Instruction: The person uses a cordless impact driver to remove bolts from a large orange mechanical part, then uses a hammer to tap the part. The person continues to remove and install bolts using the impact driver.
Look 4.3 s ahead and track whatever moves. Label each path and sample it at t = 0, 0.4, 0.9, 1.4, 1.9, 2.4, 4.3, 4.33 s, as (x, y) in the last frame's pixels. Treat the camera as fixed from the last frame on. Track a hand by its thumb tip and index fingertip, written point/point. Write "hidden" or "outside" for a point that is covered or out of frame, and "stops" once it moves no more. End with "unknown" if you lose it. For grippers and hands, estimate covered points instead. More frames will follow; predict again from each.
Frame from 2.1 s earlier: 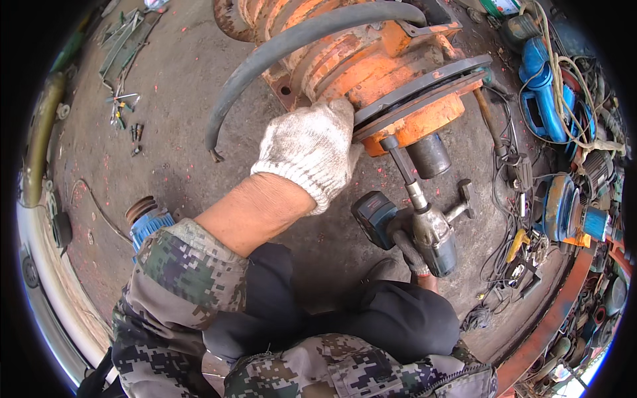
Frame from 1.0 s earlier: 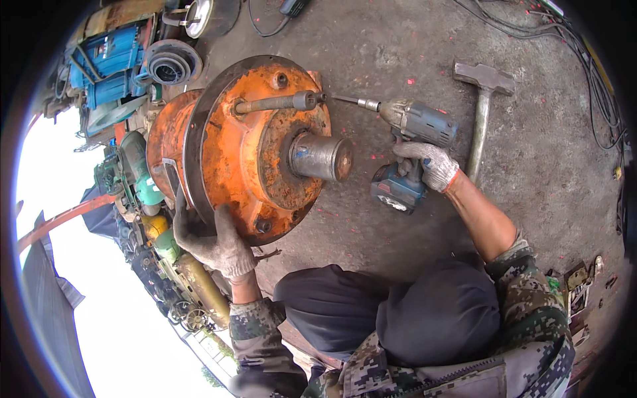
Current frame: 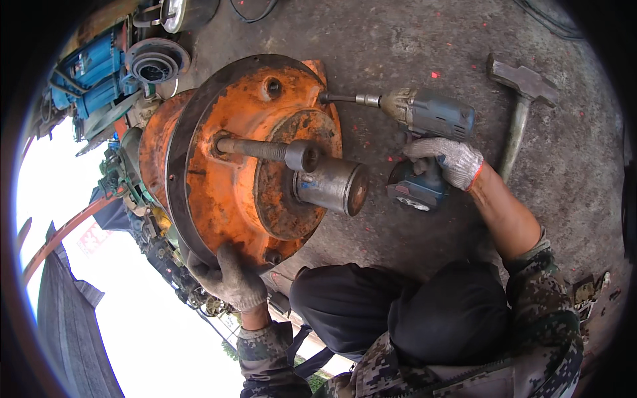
cordless impact driver: (426, 116) (426, 113) (427, 114) (426, 117) (427, 112) (483, 157) (468, 229) (463, 231)
short dark socket-head bolt: (272, 257) (272, 257) (272, 257) (272, 257) (272, 257) (272, 257) (297, 232) (293, 237)
left hand: (217, 246)/(205, 241) (221, 248)/(202, 243) (217, 249)/(206, 242) (218, 247)/(204, 241) (220, 242)/(204, 238) (220, 244)/(210, 232) (298, 241)/(286, 239) (298, 241)/(286, 239)
right hand: (411, 143)/(407, 141) (413, 145)/(408, 145) (414, 145)/(407, 140) (409, 144)/(403, 140) (421, 131)/(405, 139) (473, 200)/(447, 177) (438, 216)/(442, 203) (434, 219)/(438, 206)

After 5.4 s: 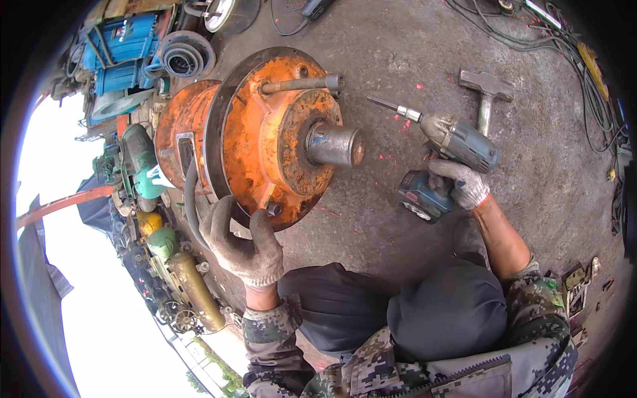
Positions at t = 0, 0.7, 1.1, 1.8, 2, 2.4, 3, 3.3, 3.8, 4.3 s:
cordless impact driver: (453, 143) (412, 115) (411, 115) (411, 114) (412, 114) (412, 116) (413, 111) (411, 112) (425, 102) (448, 181)
left hand: (261, 213)/(231, 199) (223, 193)/(209, 188) (222, 192)/(211, 190) (220, 205)/(204, 198) (218, 203)/(206, 197) (221, 203)/(208, 201) (232, 188)/(226, 184) (229, 191)/(222, 184) (239, 187)/(222, 184) (219, 189)/(220, 179)
right hand: (431, 168)/(427, 154) (397, 135)/(392, 136) (400, 136)/(395, 136) (402, 138)/(398, 137) (407, 137)/(399, 139) (398, 136)/(393, 135) (403, 133)/(400, 131) (398, 130)/(393, 128) (417, 126)/(408, 126) (427, 216)/(412, 191)

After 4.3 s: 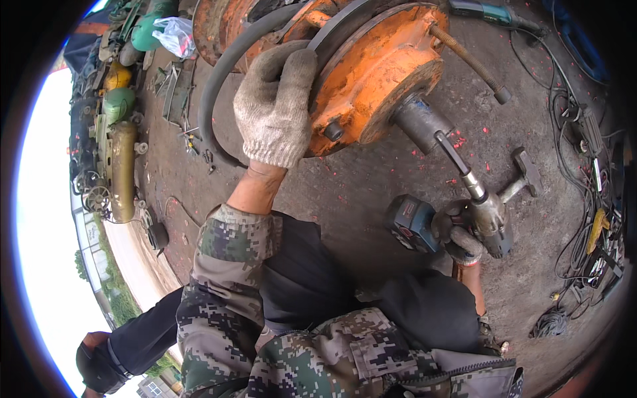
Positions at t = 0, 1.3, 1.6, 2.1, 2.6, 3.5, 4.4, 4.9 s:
cordless impact driver: (486, 221) (469, 220) (455, 215) (453, 216) (475, 221) (435, 214) (480, 175) (468, 150)
short dark socket-head bolt: (333, 130) (379, 130) (338, 134) (342, 133) (376, 128) (335, 132) stops
left hand: (305, 58)/(302, 51) (337, 146)/(318, 134) (337, 145)/(316, 132) (336, 143)/(314, 129) (336, 142)/(317, 132) (317, 149)/(291, 155) (333, 103)/(307, 63) (314, 83)/(274, 48)
right hand: (452, 235)/(449, 205) (429, 216)/(438, 198) (415, 229)/(422, 214) (411, 228)/(421, 206) (432, 223)/(439, 212) (436, 215)/(426, 189) (459, 181)/(457, 176) (450, 154)/(443, 149)

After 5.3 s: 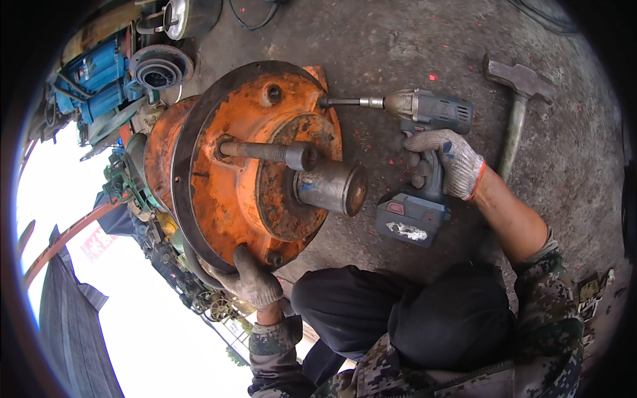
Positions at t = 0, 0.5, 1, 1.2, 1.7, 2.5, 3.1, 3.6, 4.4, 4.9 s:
cordless impact driver: (425, 115) (425, 118) (427, 117) (427, 116) (423, 116) (440, 226) (427, 244) (451, 235) (427, 258) (420, 256)
short dark socket-head bolt: (275, 258) (275, 258) (275, 258) (275, 258) (275, 258) (275, 258) (277, 260) (288, 242) (269, 268) (269, 270)
left hand: (238, 248)/(199, 241) (241, 252)/(197, 248) (243, 260)/(223, 248) (244, 261)/(231, 251) (238, 253)/(215, 238) (228, 264)/(233, 234) (298, 246)/(283, 242) (296, 243)/(279, 240) (301, 242)/(280, 236) (296, 244)/(275, 242)
right hand: (412, 143)/(404, 143) (416, 155)/(409, 148) (413, 151)/(407, 145) (414, 150)/(406, 146) (411, 142)/(408, 138) (418, 250)/(403, 230) (407, 238)/(402, 232) (422, 214)/(421, 212) (407, 254)/(410, 234) (407, 251)/(405, 238)

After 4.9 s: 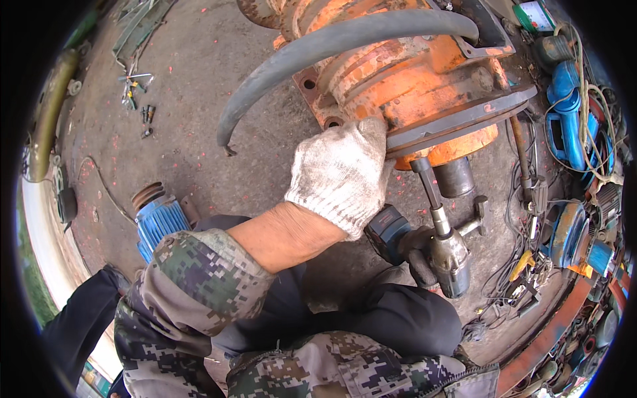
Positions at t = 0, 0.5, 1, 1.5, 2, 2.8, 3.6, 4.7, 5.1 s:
cordless impact driver: (446, 257) (441, 250) (442, 268) (461, 195) (462, 188) (460, 186) (460, 195) (444, 252) (456, 253)
short dark socket-head bolt: (419, 164) (431, 164) (432, 163) (432, 163) (432, 163) (432, 163) (432, 163) (431, 164) (438, 170)
left hand: (399, 162)/(392, 134) (398, 194)/(376, 170) (462, 235)/(455, 229) (418, 96)/(386, 34) (393, 104)/(388, 12) (391, 102)/(369, 26) (372, 109)/(371, 45) (417, 92)/(426, 92) (433, 107)/(444, 102)
right hand: (432, 248)/(427, 238) (414, 240)/(423, 228) (416, 254)/(424, 234) (444, 194)/(440, 187) (447, 188)/(443, 183) (445, 192)/(437, 186) (444, 198)/(436, 192) (411, 238)/(419, 228) (423, 258)/(423, 244)

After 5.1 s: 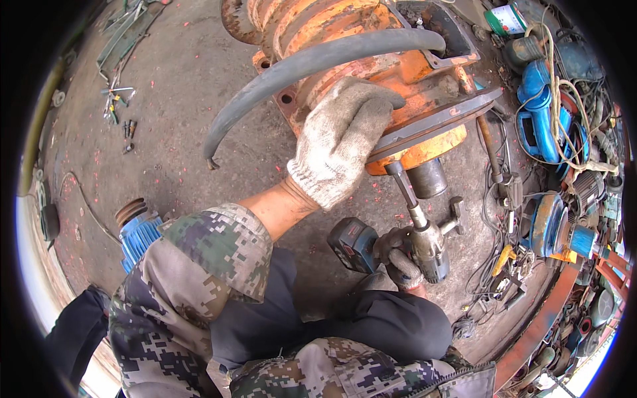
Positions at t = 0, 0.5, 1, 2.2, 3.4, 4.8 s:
cordless impact driver: (425, 247) (422, 253) (411, 252) (378, 237) stops
long rusty socket-head bolt: (490, 147) (490, 147) (490, 147) (490, 147) (488, 148) (481, 214)
left hand: (383, 111)/(394, 106) (377, 103)/(386, 103) (369, 104)/(375, 101) (368, 114)/(378, 103) (363, 108)/(370, 95) (344, 91)/(349, 79)
right hand: (394, 257)/(392, 243) (385, 245)/(390, 240) (383, 249)/(390, 239) (501, 175)/(481, 167) (490, 166)/(487, 158) (478, 236)/(479, 228)

